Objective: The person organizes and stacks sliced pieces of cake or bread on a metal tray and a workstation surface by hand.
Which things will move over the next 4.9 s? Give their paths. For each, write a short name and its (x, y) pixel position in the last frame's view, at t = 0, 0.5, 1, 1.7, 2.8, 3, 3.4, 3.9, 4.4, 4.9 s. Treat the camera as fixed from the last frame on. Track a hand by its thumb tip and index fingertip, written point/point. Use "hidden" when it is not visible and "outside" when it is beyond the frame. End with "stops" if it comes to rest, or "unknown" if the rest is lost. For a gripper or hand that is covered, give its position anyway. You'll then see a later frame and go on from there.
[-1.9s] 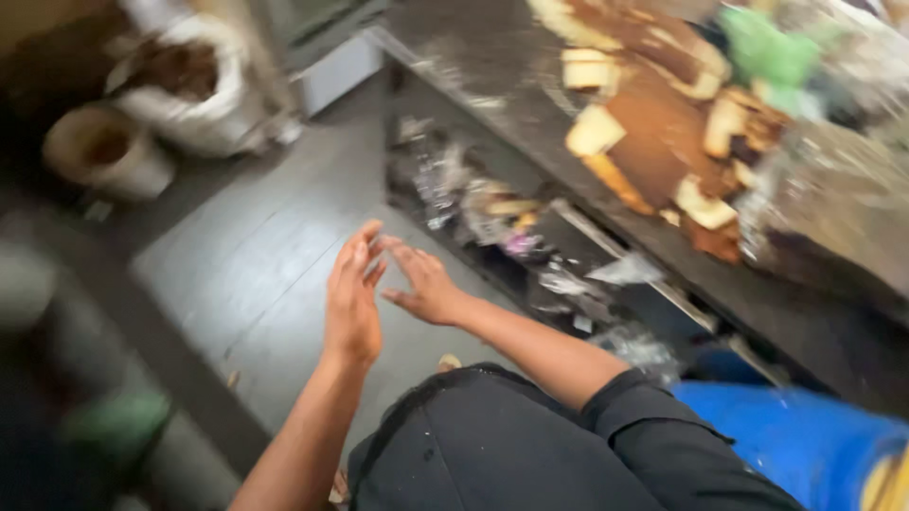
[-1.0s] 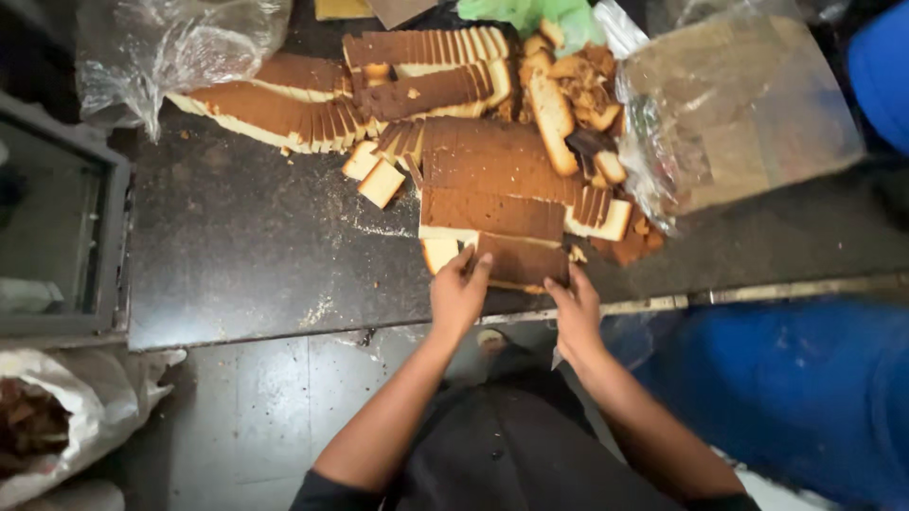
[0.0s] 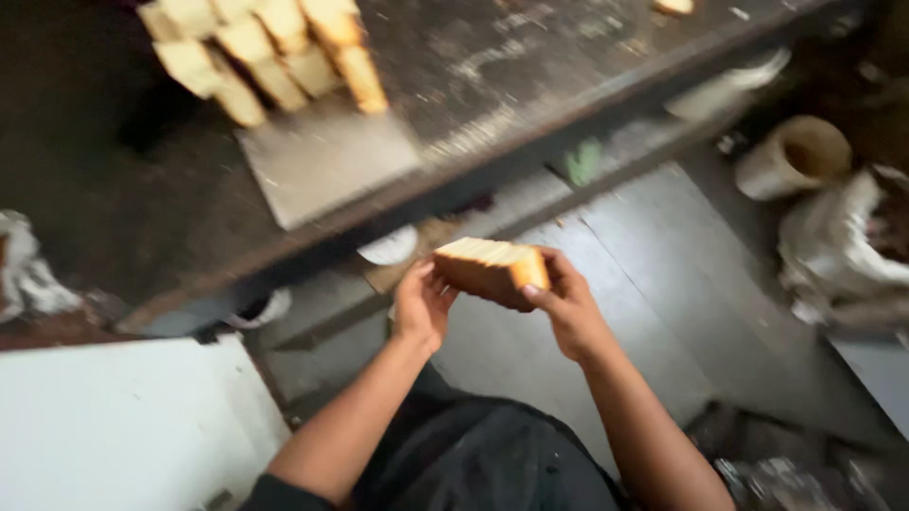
stack of brown-crusted cake slices: (490, 273) (328, 110) (321, 100) (309, 37) (312, 27) stops
left hand: (430, 268)/(441, 255) (321, 139)/(338, 136) (313, 113)/(337, 106) (313, 73)/(339, 76) (539, 224)/(562, 204) (720, 437)/(772, 436) outside outside outside outside
right hand: (531, 285)/(532, 247) (334, 105)/(351, 115) (360, 98)/(349, 120) (322, 65)/(329, 20) (513, 204)/(536, 160) (669, 333)/(720, 306) outside outside outside outside

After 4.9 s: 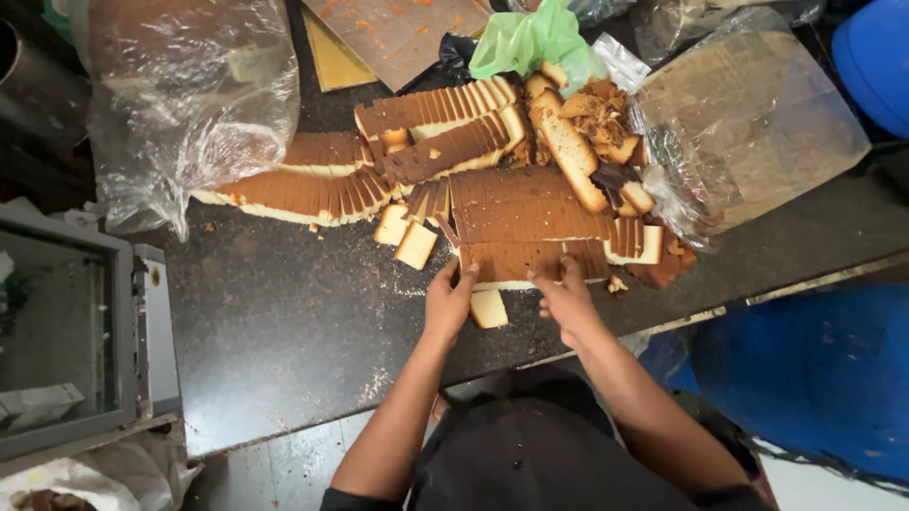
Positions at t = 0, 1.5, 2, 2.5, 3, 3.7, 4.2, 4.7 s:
stack of brown-crusted cake slices: (511, 264) outside outside outside outside outside outside hidden
left hand: (473, 269)/(464, 258) outside outside outside outside outside outside outside
right hand: (533, 277)/(559, 260) outside outside outside outside outside outside outside

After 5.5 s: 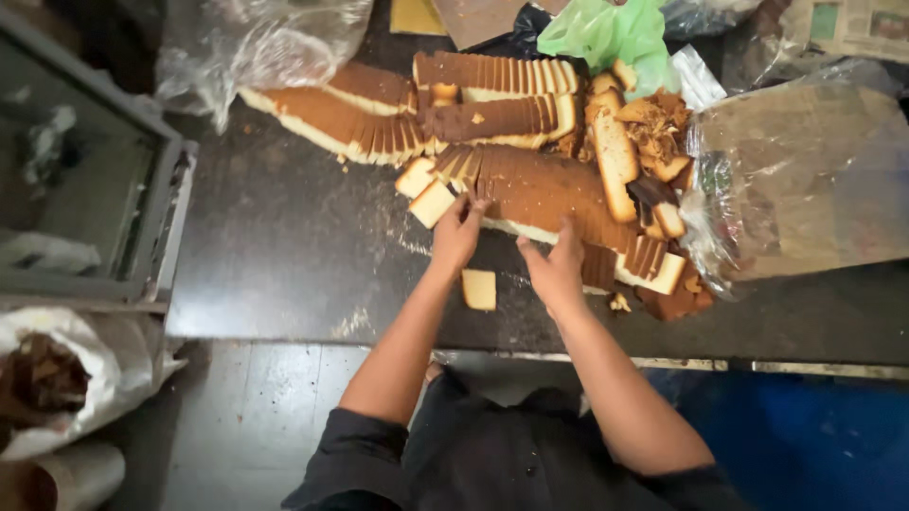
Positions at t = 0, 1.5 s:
right hand: (521, 238)/(558, 214) (516, 237)/(543, 225)

